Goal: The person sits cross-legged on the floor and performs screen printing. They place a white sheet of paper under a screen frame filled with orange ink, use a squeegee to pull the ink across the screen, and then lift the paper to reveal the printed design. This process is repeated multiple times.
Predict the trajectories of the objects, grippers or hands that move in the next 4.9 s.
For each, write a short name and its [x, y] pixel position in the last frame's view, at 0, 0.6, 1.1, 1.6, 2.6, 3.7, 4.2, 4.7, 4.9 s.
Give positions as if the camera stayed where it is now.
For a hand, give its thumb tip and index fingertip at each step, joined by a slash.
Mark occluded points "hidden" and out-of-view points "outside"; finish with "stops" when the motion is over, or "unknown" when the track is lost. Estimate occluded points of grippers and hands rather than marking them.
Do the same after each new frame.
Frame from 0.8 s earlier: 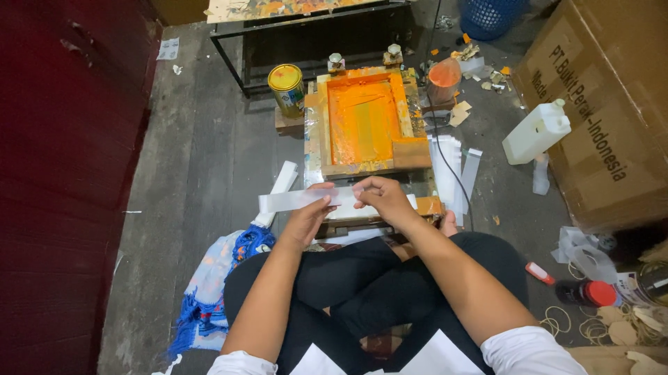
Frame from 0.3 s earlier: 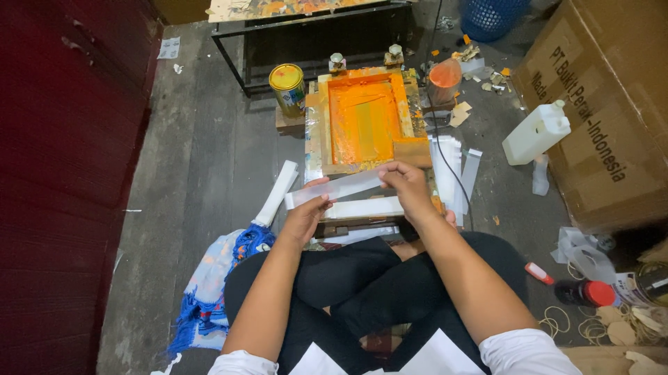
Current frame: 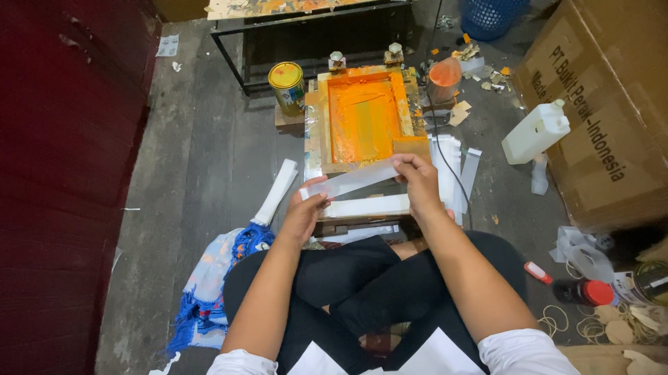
translucent white strip: [350, 180] [357, 174] [358, 172] [364, 171] [391, 190] [334, 181] [334, 182] [308, 201] [307, 201]
left hand: [329, 193]/[325, 177] [317, 188]/[312, 180] [314, 190]/[313, 183] [318, 193]/[318, 180] [339, 202]/[338, 189] [298, 181]/[288, 172] [322, 189]/[314, 177] [342, 202]/[345, 183] [342, 202]/[344, 188]
right hand: [396, 163]/[392, 156] [400, 163]/[400, 156] [410, 163]/[405, 161] [398, 163]/[411, 153] [356, 195]/[348, 185] [375, 174]/[369, 167] [378, 175]/[373, 167] [356, 202]/[350, 193] [357, 203]/[351, 196]

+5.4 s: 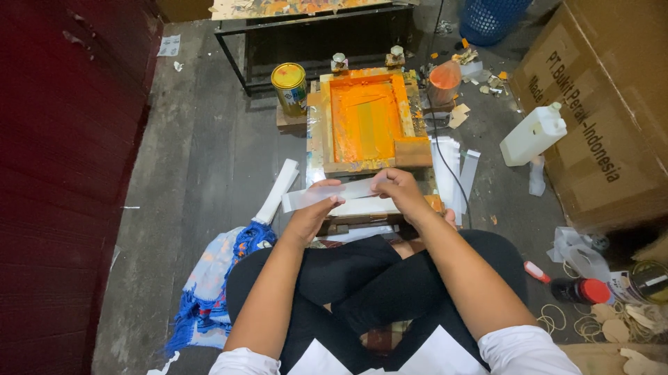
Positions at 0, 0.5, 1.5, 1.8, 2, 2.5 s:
translucent white strip: [331, 193] [358, 185] [367, 182] [364, 188] [362, 189] [318, 166]
left hand: [338, 197]/[337, 183] [334, 194]/[332, 179] [358, 222]/[362, 205] [357, 220]/[361, 207] [355, 217]/[360, 205] [294, 203]/[308, 194]
right hand: [374, 186]/[371, 184] [398, 176]/[396, 173] [381, 142]/[380, 135] [391, 146]/[388, 136] [379, 142]/[375, 141] [337, 138]/[340, 127]

